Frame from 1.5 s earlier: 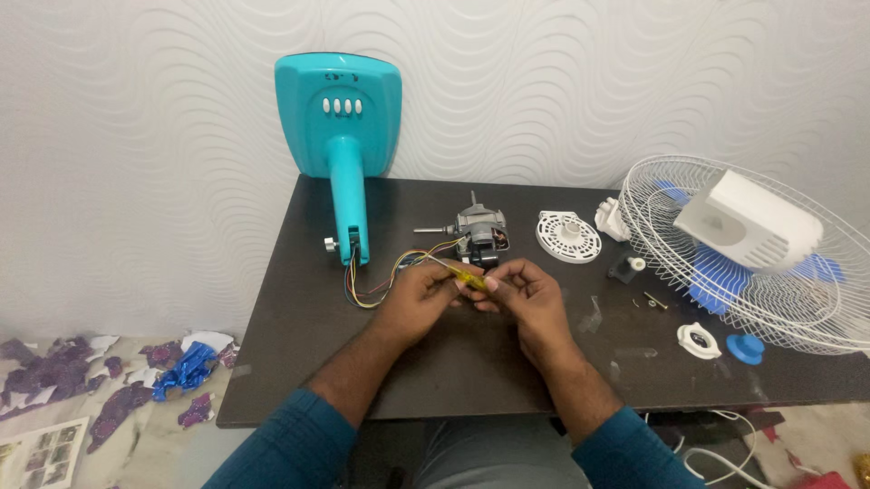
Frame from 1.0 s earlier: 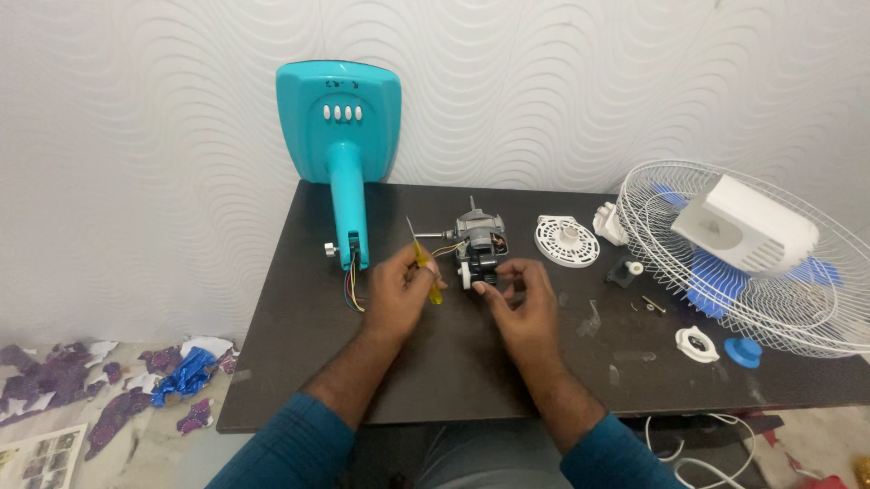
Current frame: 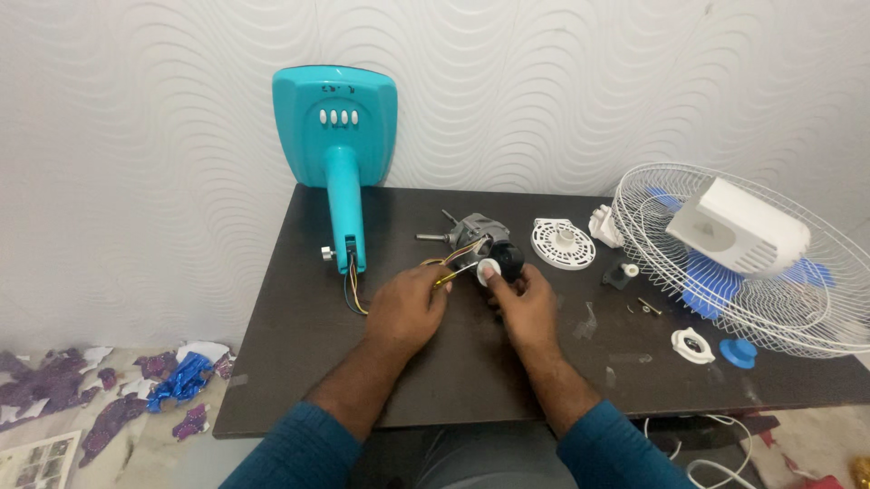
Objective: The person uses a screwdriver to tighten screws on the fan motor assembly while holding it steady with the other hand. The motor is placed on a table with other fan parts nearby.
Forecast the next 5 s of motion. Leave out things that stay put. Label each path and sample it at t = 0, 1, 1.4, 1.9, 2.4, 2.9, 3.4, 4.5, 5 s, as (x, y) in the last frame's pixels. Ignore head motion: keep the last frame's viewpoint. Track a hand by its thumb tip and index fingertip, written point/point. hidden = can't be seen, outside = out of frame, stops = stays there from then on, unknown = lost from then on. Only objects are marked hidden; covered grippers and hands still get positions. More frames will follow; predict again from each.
yellow screwdriver: (447, 278) (457, 303) (405, 264) (429, 277) (418, 271) (406, 269) (401, 267) (452, 293) (448, 286)
left hand: (446, 286)/(446, 279) (463, 311)/(464, 294) (414, 264)/(410, 255) (451, 291)/(436, 269) (429, 273)/(426, 261) (425, 275)/(411, 262) (416, 274)/(405, 261) (465, 299)/(454, 292) (452, 289)/(455, 275)

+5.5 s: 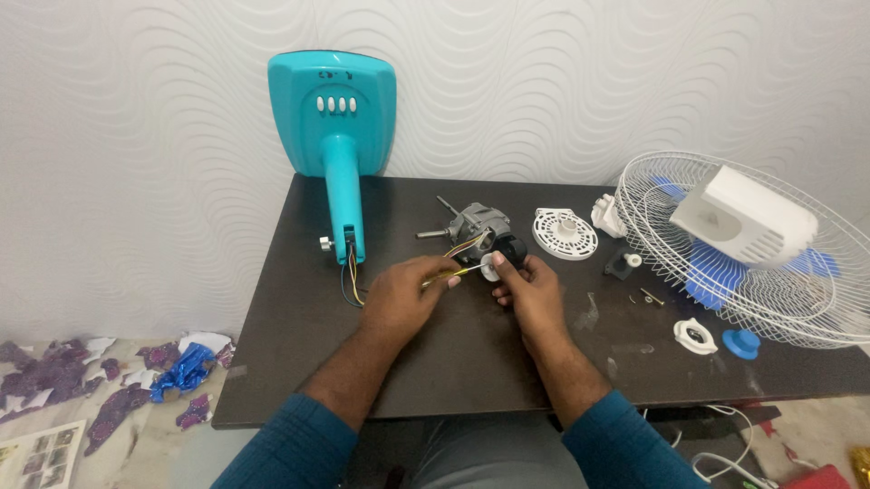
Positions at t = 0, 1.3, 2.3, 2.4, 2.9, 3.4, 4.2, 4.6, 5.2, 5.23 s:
left hand: (456, 279)/(456, 269) (460, 281)/(459, 272) (464, 285)/(460, 272) (463, 286)/(460, 274) (464, 287)/(460, 274) (463, 286)/(459, 271) (463, 288)/(460, 273) (467, 290)/(460, 277) stops

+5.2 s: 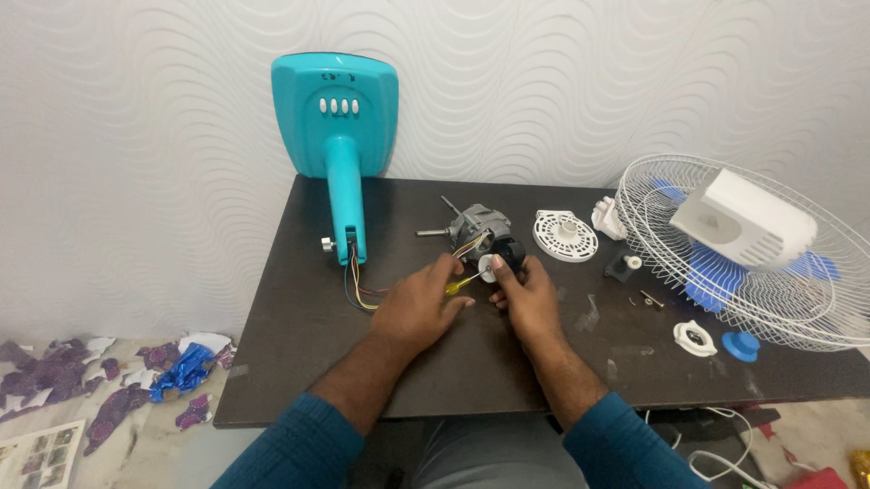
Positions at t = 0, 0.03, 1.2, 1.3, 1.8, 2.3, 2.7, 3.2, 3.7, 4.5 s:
left hand: (470, 301)/(453, 273) (467, 298)/(452, 274) (461, 281)/(441, 277) (460, 278)/(442, 274) (459, 286)/(442, 275) (460, 292)/(443, 270) (459, 277)/(443, 276) stops

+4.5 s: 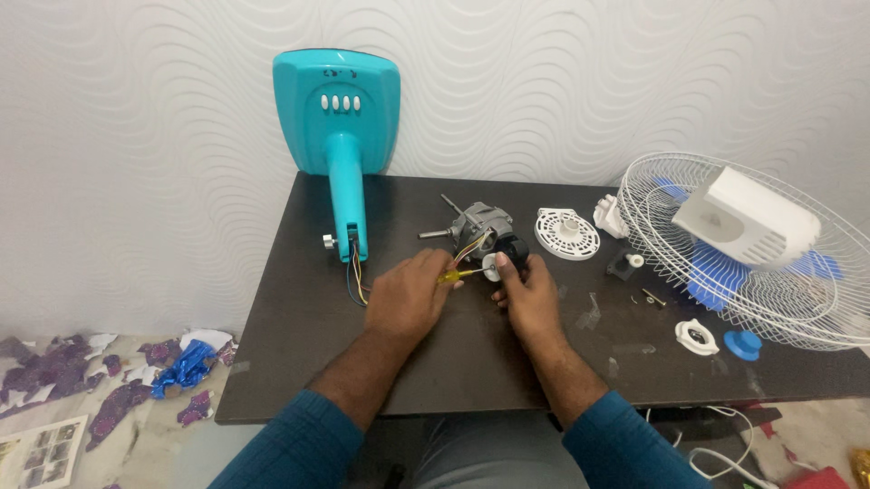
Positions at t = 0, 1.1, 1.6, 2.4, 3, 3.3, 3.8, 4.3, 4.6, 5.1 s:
right hand: (500, 255)/(506, 266) (489, 270)/(511, 258) stops

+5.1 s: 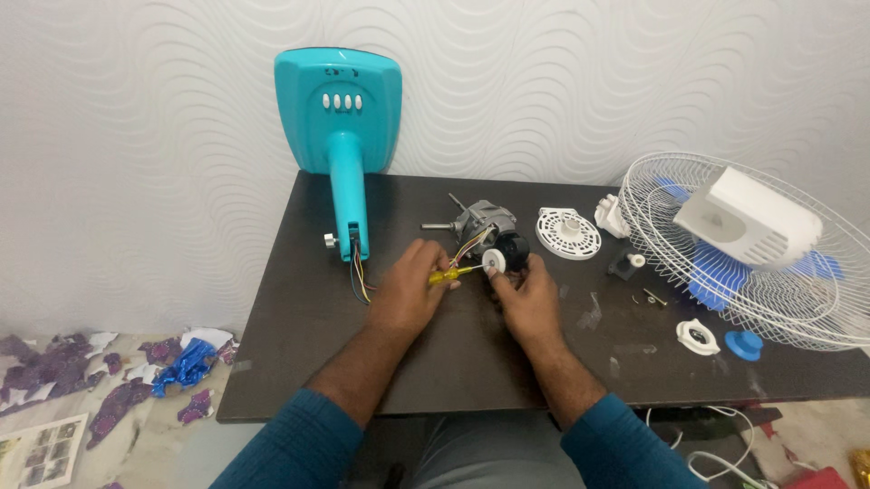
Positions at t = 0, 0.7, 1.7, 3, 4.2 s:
left hand: (460, 281)/(442, 264) (454, 273)/(436, 249) (455, 266)/(439, 267) (453, 265)/(437, 271) (467, 286)/(448, 273)

